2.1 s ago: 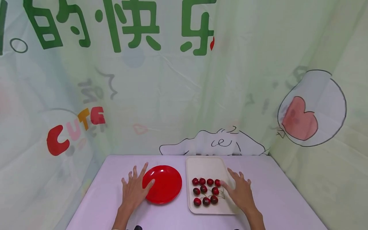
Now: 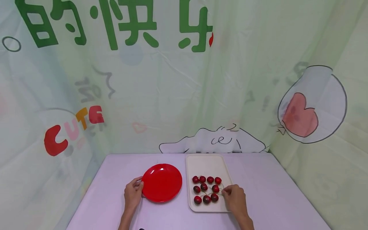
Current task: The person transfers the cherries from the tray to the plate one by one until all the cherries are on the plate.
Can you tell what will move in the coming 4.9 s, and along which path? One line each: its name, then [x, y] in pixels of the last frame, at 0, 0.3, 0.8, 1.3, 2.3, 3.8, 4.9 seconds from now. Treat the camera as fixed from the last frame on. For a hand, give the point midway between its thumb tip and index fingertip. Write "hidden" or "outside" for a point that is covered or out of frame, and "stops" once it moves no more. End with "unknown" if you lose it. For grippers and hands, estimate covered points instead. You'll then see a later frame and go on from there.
pair of red cherries: [215, 194] [215, 194] [214, 193] [214, 192] [215, 190] [209, 185] [201, 183]
right hand: [231, 191] [232, 191] [230, 190] [231, 189] [234, 187] [228, 182] [218, 180]

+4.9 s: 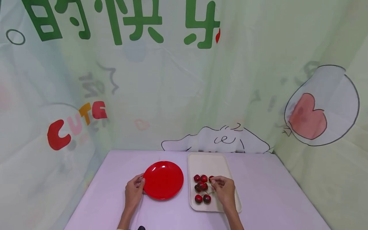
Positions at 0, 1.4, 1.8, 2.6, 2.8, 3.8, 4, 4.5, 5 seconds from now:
pair of red cherries: [204, 183] [187, 178] [182, 176] [167, 175] [163, 177] [152, 178] [152, 177] [152, 181] [151, 181]
right hand: [220, 180] [204, 174] [199, 173] [185, 171] [182, 172] [171, 171] [170, 171] stops

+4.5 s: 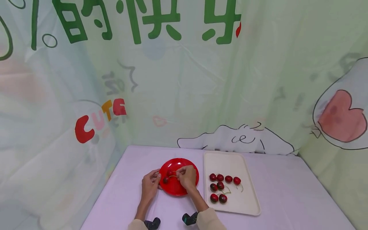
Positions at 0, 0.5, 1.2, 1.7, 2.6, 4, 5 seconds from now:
right hand: [185, 171] [184, 171] [184, 172] [184, 172] [188, 169] [233, 172] [238, 187]

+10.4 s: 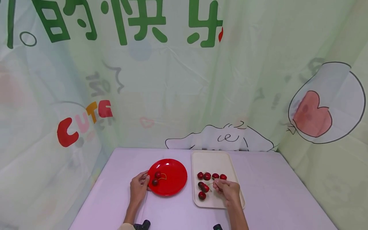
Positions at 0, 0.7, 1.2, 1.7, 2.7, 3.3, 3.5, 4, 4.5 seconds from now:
pair of red cherries: [206, 182] [200, 180] [194, 178] [189, 178] [179, 180] [175, 180] [174, 179] [172, 181] [170, 181]
right hand: [222, 180] [216, 177] [211, 175] [207, 173] [198, 175] [193, 173] [192, 174] [189, 174] [187, 174]

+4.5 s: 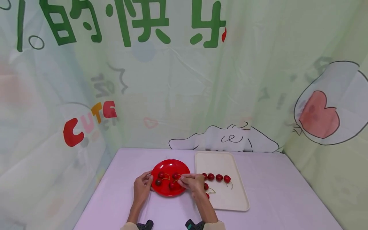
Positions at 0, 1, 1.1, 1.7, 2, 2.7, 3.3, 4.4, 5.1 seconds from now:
right hand: [190, 175] [188, 173] [188, 173] [186, 175] [185, 176] [188, 176] [199, 172] [226, 178] [225, 189]

